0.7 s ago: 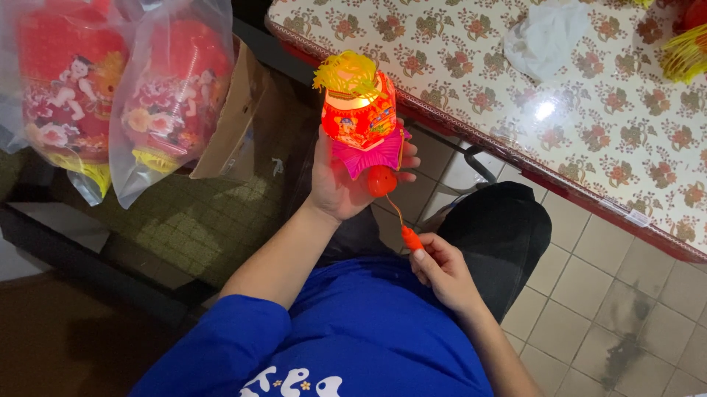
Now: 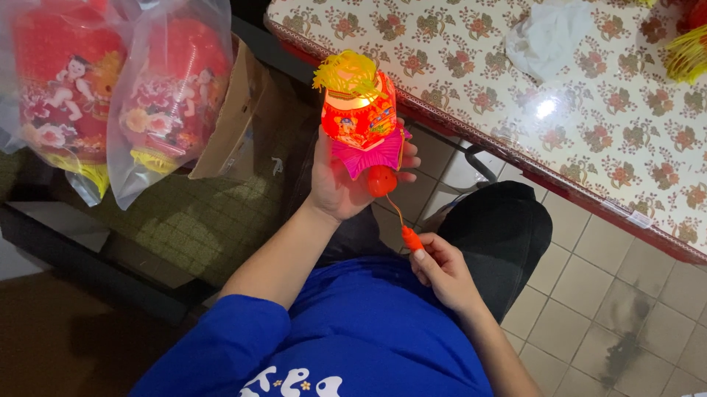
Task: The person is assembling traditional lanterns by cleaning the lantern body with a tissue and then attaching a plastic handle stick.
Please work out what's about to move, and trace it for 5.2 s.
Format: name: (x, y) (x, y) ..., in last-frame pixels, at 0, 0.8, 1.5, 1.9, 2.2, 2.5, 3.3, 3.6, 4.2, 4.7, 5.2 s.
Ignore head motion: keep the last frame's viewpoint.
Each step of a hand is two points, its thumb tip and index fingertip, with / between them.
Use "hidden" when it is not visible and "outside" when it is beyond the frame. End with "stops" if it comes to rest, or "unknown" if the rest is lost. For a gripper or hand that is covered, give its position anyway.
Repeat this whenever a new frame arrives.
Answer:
small red lantern with pink top and yellow tassel: (360, 119) (360, 119) (359, 118) (360, 117) (359, 117) (359, 117) (359, 118) (360, 116) outside outside outside
orange-red plastic handle stick: (414, 243) (414, 242) (415, 243) (415, 241) (415, 242) (414, 242) (413, 242) (415, 242) (468, 127) (488, 98) (505, 54)
left hand: (319, 128)/(397, 123) (321, 128)/(398, 123) (320, 127)/(397, 121) (319, 127)/(398, 120) (320, 127)/(398, 120) (319, 127)/(397, 121) (319, 127)/(396, 122) (321, 126)/(395, 124) outside (473, 39)/(481, 47) (494, 20)/(512, 9)
right hand: (416, 253)/(406, 249) (417, 252)/(406, 249) (418, 253)/(406, 249) (418, 252)/(406, 248) (417, 253)/(405, 250) (416, 253)/(405, 250) (414, 252)/(405, 250) (417, 252)/(405, 246) (474, 127)/(447, 134) (488, 88)/(475, 101) (513, 52)/(492, 69)

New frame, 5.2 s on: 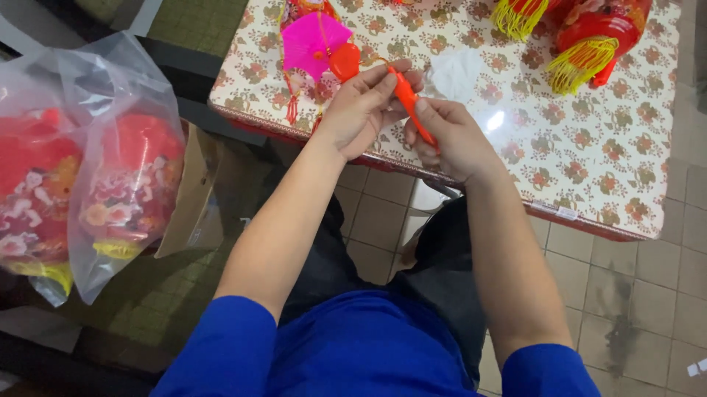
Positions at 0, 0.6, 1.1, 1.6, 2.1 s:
right hand: (415, 103)/(404, 117) (404, 106)/(397, 93) (406, 112)/(412, 85) (408, 109)/(410, 95) (403, 112)/(402, 100)

